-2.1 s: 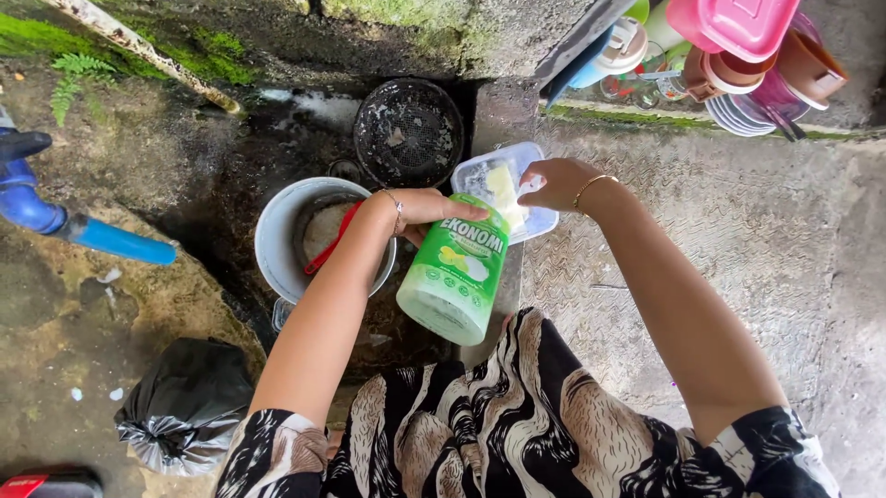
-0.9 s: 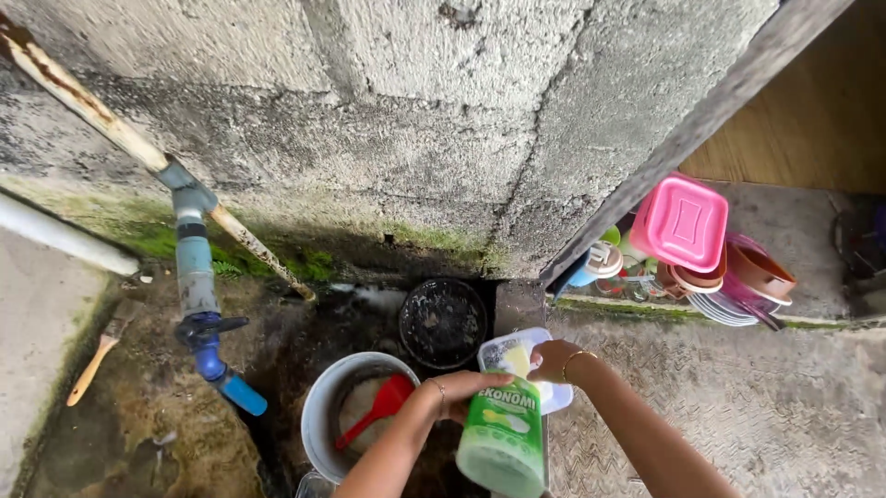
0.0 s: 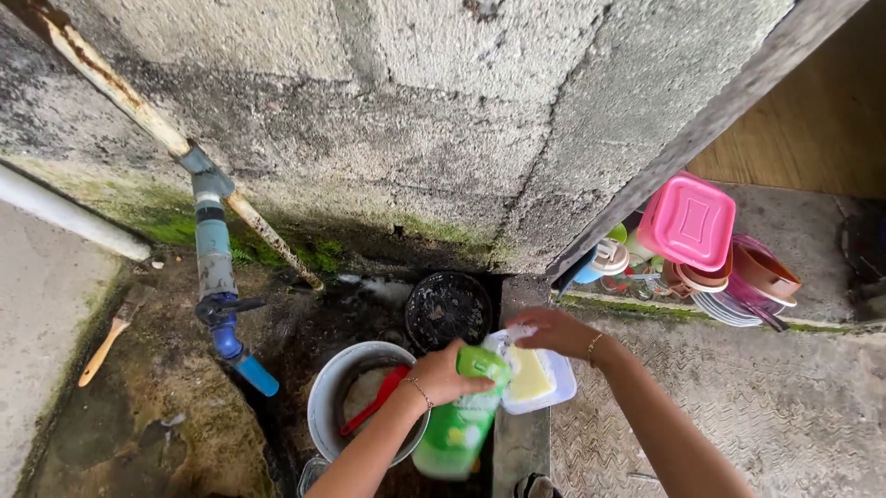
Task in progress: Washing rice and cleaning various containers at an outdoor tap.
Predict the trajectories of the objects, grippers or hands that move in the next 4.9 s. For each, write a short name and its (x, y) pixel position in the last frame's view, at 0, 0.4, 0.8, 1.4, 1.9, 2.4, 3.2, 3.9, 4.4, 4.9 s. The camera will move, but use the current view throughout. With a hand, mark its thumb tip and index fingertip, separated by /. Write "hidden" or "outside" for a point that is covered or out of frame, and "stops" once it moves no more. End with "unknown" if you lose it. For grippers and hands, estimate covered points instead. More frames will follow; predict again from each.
green dish soap bottle: (464, 412) (436, 344) (401, 327) (398, 322) (463, 318) (571, 256) (578, 257) stops
translucent square plastic tub: (533, 373) (533, 373) (533, 373) (533, 373) (533, 373) (533, 373) (533, 373) (373, 397) (333, 406) (448, 371)
dark tap lever handle: (230, 306) (230, 306) (230, 306) (230, 306) (230, 306) (230, 306) (230, 306) (293, 315) (293, 313) (299, 299)
left hand: (496, 389)/(472, 367) (464, 358)/(450, 316) (431, 348)/(424, 310) (430, 347)/(427, 307) (478, 335)/(459, 295) (467, 321)/(439, 279) (414, 306)/(410, 295) (326, 299)/(313, 302) (329, 304)/(306, 304) unknown
right hand: (520, 351)/(511, 334) (479, 335)/(474, 310) (479, 305)/(473, 294) (462, 337)/(455, 305) (486, 325)/(481, 296) (584, 254)/(591, 229) (597, 297)/(621, 270) (442, 345)/(450, 334) (403, 353)/(411, 342) (495, 344)/(502, 339)

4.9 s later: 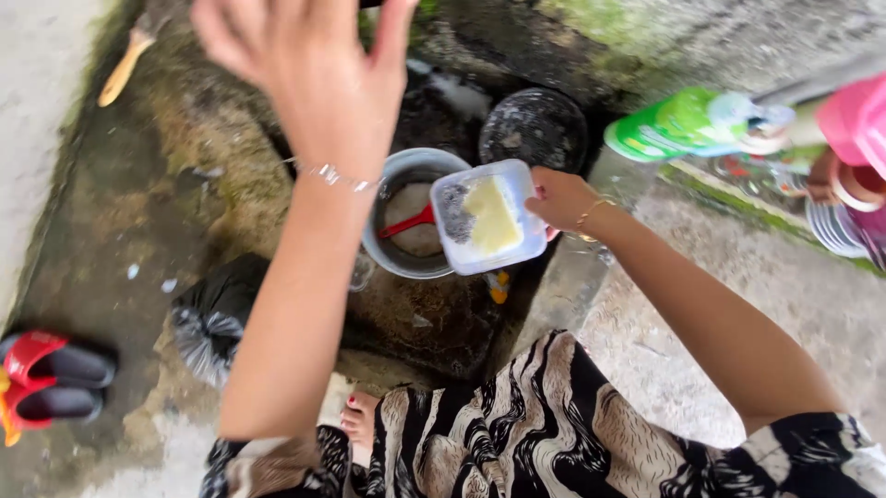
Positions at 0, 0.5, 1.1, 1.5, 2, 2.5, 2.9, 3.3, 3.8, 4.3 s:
translucent square plastic tub: (489, 216) (634, 202) (622, 216) stops
yellow sponge: (491, 214) (491, 214) (491, 214) (491, 214) (491, 214) (631, 209) (630, 209) (639, 184) (630, 202) (647, 215)
metal rice cooker pot: (419, 213) (419, 213) (423, 217) (424, 221) (426, 219) (429, 218) (427, 220) (427, 221) (424, 227) (435, 230)
right hand: (527, 203)/(534, 200) (656, 211)/(661, 201) (466, 256)/(457, 241) (473, 253)/(467, 240) (539, 222)/(543, 211) (615, 221)/(626, 203) (604, 221)/(630, 183) (615, 212)/(639, 181) (602, 216)/(614, 173) (617, 233)/(619, 213)

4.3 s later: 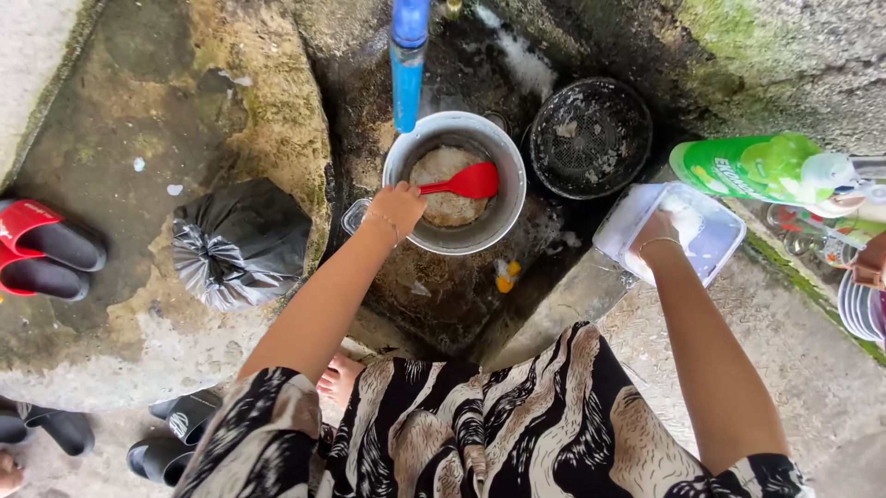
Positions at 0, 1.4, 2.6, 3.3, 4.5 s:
yellow sponge: (664, 228) (668, 245) (510, 77) (471, 162) (644, 199)
red rice paddle: (461, 184) (453, 188) (471, 77) (445, 112) (417, 279)
metal rice cooker pot: (454, 183) (395, 143) (395, 143) (395, 143) (413, 163)
left hand: (409, 213)/(416, 205) (445, 201)/(433, 177) (466, 123)/(464, 91) (440, 141)/(439, 133) (386, 200)/(367, 193)
right hand: (626, 239)/(634, 219) (637, 254)/(694, 224) (512, 79)/(545, 34) (463, 164)/(485, 147) (620, 190)/(641, 175)

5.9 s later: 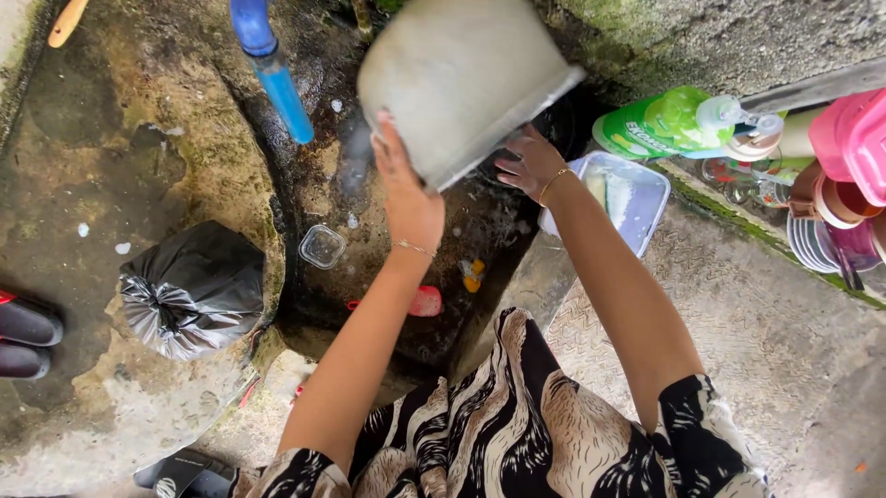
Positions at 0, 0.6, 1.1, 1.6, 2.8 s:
yellow sponge: (604, 194) (611, 186) (526, 143) (430, 108) (440, 88)
metal rice cooker pot: (464, 83) (421, 164) (422, 151) (415, 159) (440, 152)
left hand: (422, 185)/(382, 115) (393, 224)/(346, 195) (401, 226)/(361, 195) (382, 233)/(328, 183) (387, 214)/(344, 158)
right hand: (518, 135)/(512, 129) (579, 207)/(602, 169) (497, 170)/(520, 146) (428, 134)/(425, 116) (426, 118)/(417, 97)

